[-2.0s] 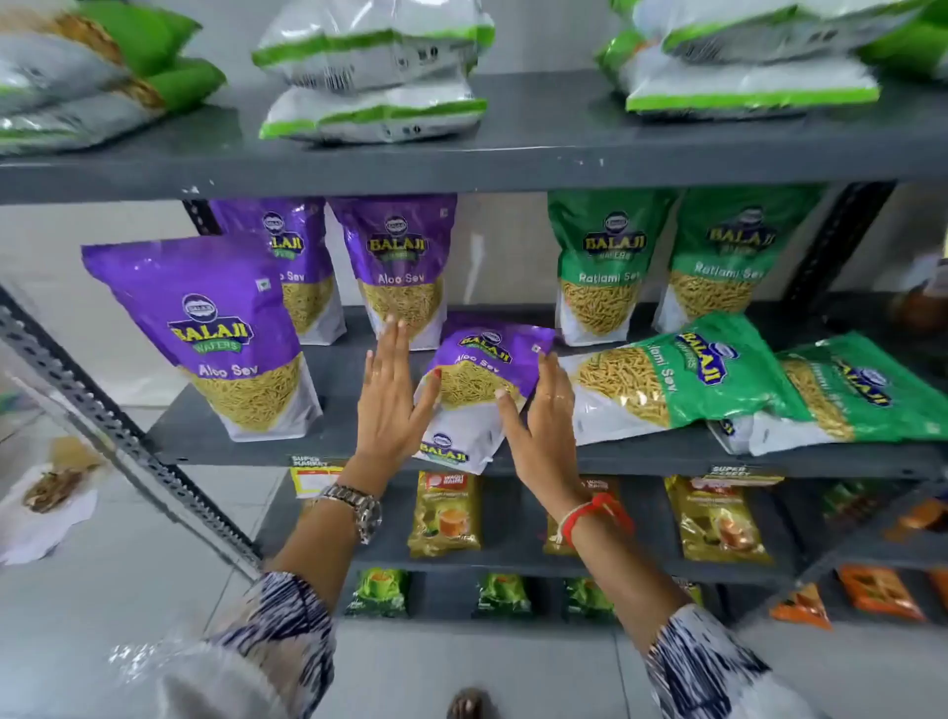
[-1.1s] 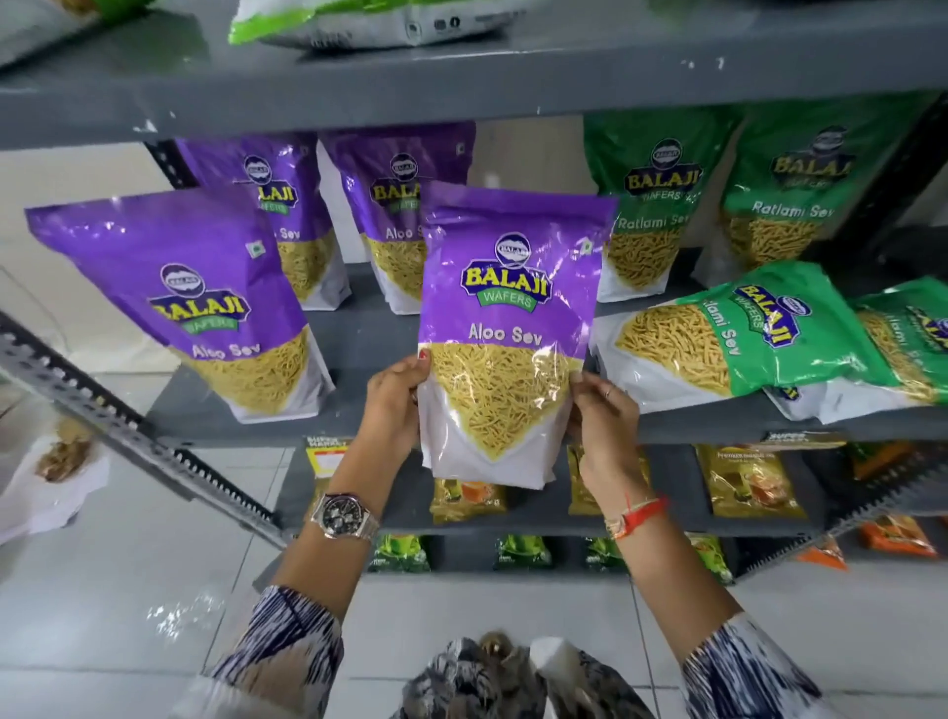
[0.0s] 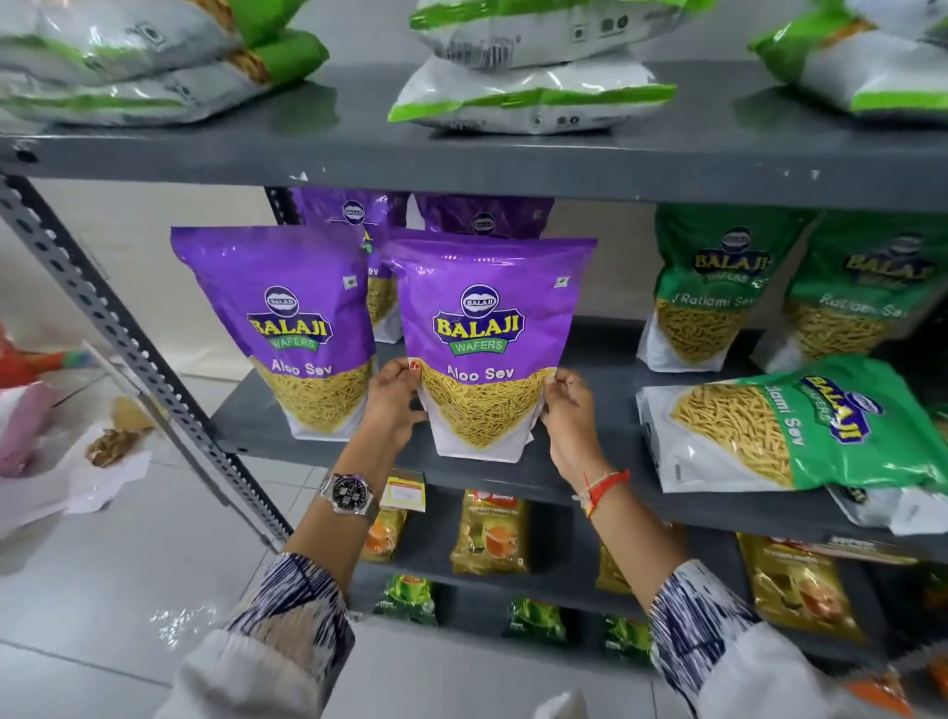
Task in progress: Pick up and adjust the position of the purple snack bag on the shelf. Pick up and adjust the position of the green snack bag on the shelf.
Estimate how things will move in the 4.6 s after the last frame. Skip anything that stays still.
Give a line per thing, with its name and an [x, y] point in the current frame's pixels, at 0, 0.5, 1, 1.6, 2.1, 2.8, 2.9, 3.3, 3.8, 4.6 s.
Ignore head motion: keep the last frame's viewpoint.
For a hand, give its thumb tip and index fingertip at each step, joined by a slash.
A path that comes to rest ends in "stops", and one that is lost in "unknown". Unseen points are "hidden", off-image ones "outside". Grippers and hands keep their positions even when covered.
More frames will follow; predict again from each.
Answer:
green Balaji Ratlami Sev bag: [785, 430] [785, 430] [785, 430] [768, 427] [783, 449] [823, 453] [797, 440] [731, 368] [718, 368] [738, 365]
green Balaji Ratlami Sev bag: [904, 504] [904, 504] [904, 504] [904, 504] [904, 504] [904, 504] [904, 504] [904, 504] [904, 504] [940, 469]
left hand: [416, 373]/[427, 369] [415, 371]/[420, 358] [588, 430]/[589, 411] [737, 380]/[737, 392] [697, 418]/[714, 429] [684, 448]/[719, 452] [675, 434]/[708, 440] [639, 368]/[665, 366] [624, 380]/[610, 371] [866, 413]/[831, 413]
right hand: [547, 374]/[537, 375] [540, 375]/[533, 371] [735, 474]/[756, 486] [766, 484]/[782, 497] [843, 512]/[856, 507] [932, 534]/[930, 531] [902, 502]/[895, 499] [800, 404]/[801, 402] [808, 402]/[811, 385] outside

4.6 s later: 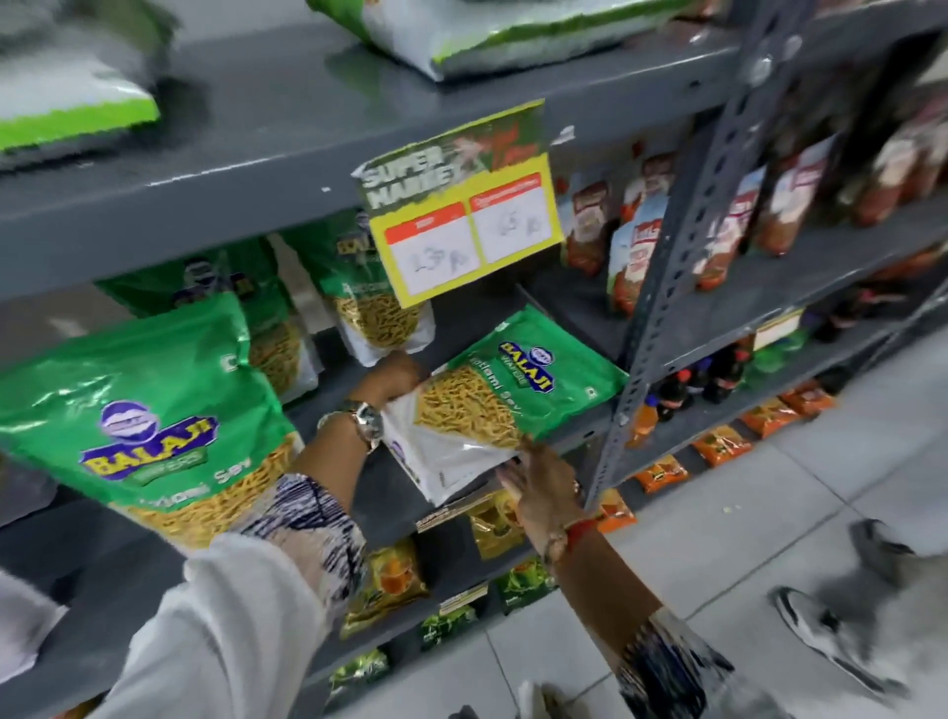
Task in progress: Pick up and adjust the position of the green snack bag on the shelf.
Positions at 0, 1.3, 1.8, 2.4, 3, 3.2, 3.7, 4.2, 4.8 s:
green Balaji Ratlami Sev bag: [163, 445] [163, 445] [163, 445] [163, 445] [163, 445] [163, 445] [163, 445] [193, 447] [209, 444]
green Balaji Ratlami Sev bag: [492, 400] [468, 423] [430, 342] [418, 353] [405, 363] [406, 361] [432, 366] stops
left hand: [431, 377]/[420, 383] [360, 509]/[380, 502] [363, 408]/[368, 396] [361, 393]/[385, 374] [352, 411]/[370, 394] [342, 429]/[343, 418] [174, 533]/[165, 521] [152, 493]/[142, 475] [104, 541]/[90, 516]
right hand: [518, 439]/[512, 445] [547, 451]/[544, 445] [493, 344]/[480, 341] [478, 350]/[461, 357] [468, 370]/[447, 372] [476, 387]/[474, 383] [357, 499]/[352, 490] [262, 470]/[301, 441] [268, 519]/[287, 494]

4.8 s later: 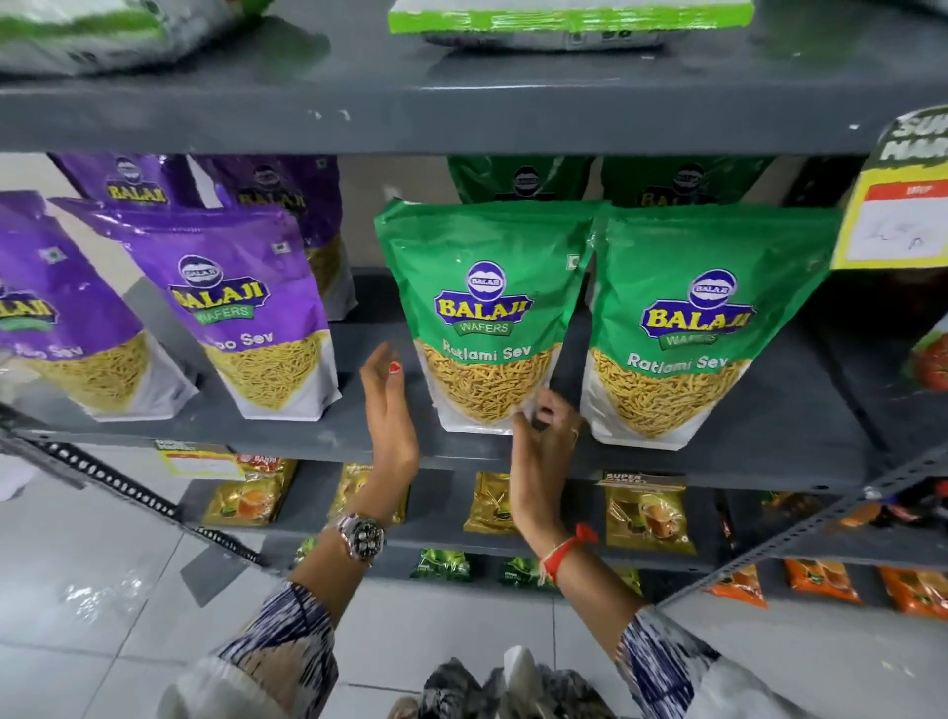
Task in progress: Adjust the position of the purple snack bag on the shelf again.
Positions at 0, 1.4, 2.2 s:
left hand: [395, 363]/[389, 341] [179, 361]/[176, 339] [1, 374]/[14, 355]
right hand: [511, 404]/[524, 392] [256, 361]/[279, 340] [48, 403]/[146, 354]

